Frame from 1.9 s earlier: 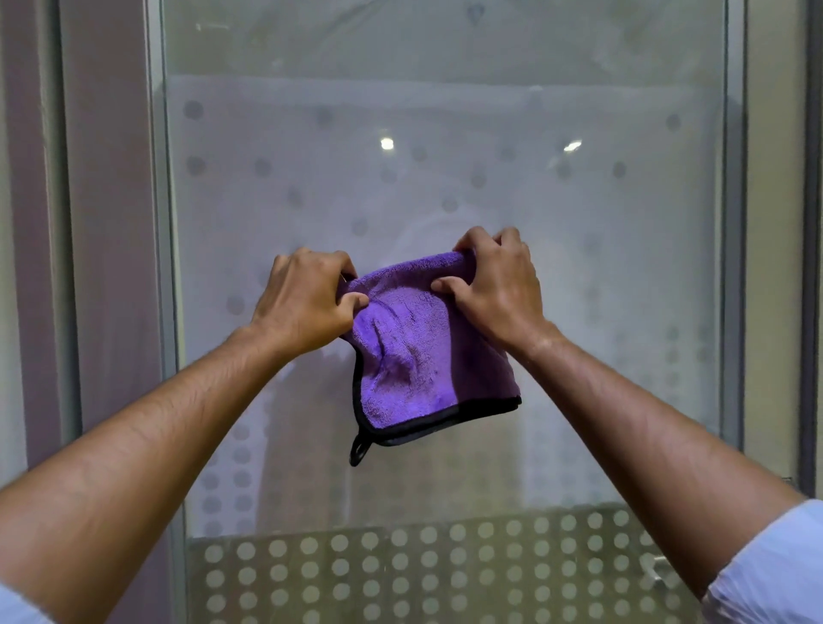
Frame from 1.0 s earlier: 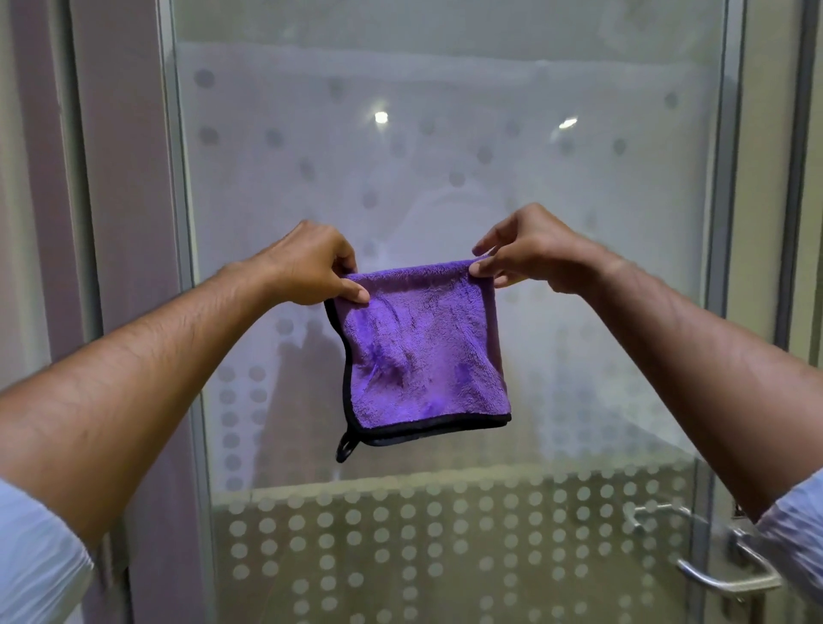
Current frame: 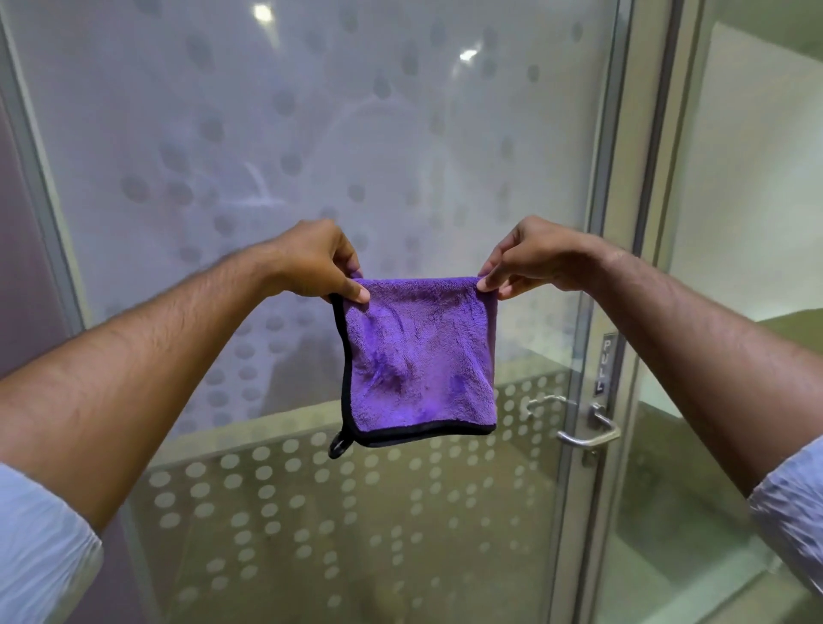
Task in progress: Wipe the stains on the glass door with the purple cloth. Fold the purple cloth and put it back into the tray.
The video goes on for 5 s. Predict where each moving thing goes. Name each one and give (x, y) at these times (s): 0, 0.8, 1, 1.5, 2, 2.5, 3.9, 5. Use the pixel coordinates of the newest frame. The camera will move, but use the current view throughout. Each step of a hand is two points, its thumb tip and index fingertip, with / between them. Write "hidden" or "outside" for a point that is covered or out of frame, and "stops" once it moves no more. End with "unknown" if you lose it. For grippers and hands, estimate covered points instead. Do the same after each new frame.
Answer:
purple cloth with black trim: (420, 356) (798, 454) outside outside outside outside outside outside
left hand: (370, 300)/(359, 290) (710, 376)/(700, 363) outside/(810, 386) outside outside outside outside outside
right hand: (484, 291)/(483, 284) outside outside outside outside outside outside outside

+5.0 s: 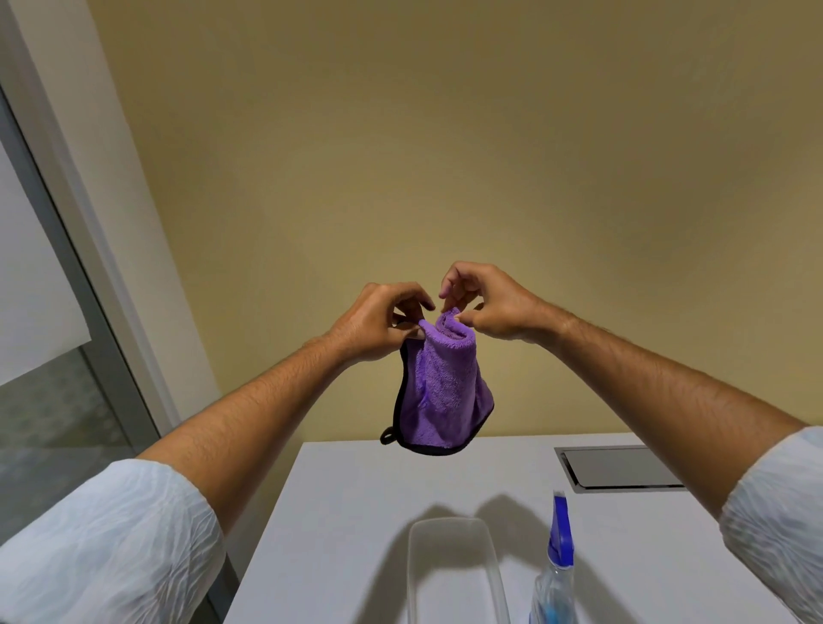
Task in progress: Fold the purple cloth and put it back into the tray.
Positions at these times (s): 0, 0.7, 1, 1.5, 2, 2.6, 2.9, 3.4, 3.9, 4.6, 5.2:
purple cloth with black trim: (441, 386) (435, 386) (446, 390) (431, 385) (431, 346) (424, 349) (427, 374) (445, 406) (431, 424) (422, 492) (436, 522)
left hand: (419, 331)/(430, 310) (422, 328)/(422, 302) (428, 338)/(427, 305) (410, 325)/(407, 317) (394, 293)/(390, 289) (377, 310)/(370, 307) (380, 357)/(381, 319) (396, 388)/(393, 376) (388, 414)/(382, 404) (410, 490)/(401, 487) (429, 527)/(422, 522)
right hand: (453, 322)/(442, 298) (434, 338)/(434, 327) (444, 341)/(433, 322) (465, 357)/(458, 319) (464, 392)/(456, 368) (451, 383)/(451, 370) (464, 388)/(464, 378) (472, 394)/(479, 384) (461, 415)/(465, 404) (460, 483)/(469, 484) (470, 524)/(478, 530)

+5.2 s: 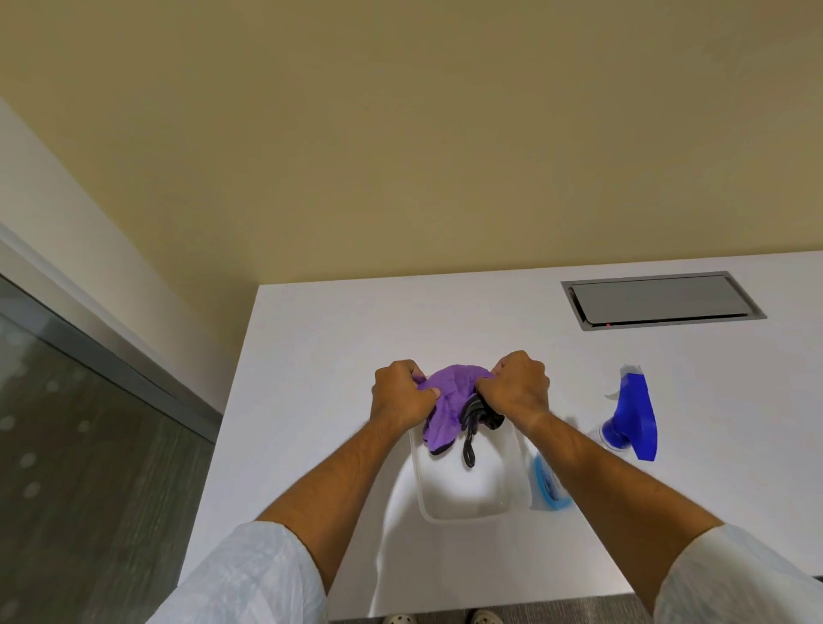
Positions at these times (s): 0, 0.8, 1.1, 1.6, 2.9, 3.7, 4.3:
purple cloth with black trim: (454, 400) (455, 412) (458, 419) (481, 460) stops
spray bottle with blue nozzle: (598, 445) (598, 445) (598, 445) (598, 445) (601, 445) (519, 428) (471, 453)
left hand: (435, 391)/(426, 386) (453, 411)/(427, 347) (455, 426)/(432, 357) (479, 455)/(466, 388) (571, 450)/(578, 420) (506, 455)/(492, 414) (467, 484)/(457, 448)
right hand: (482, 383)/(494, 390) (455, 400)/(493, 355) (457, 411)/(499, 362) (482, 471)/(516, 415) (594, 455)/(620, 436) (529, 452)/(530, 409) (481, 479)/(481, 434)

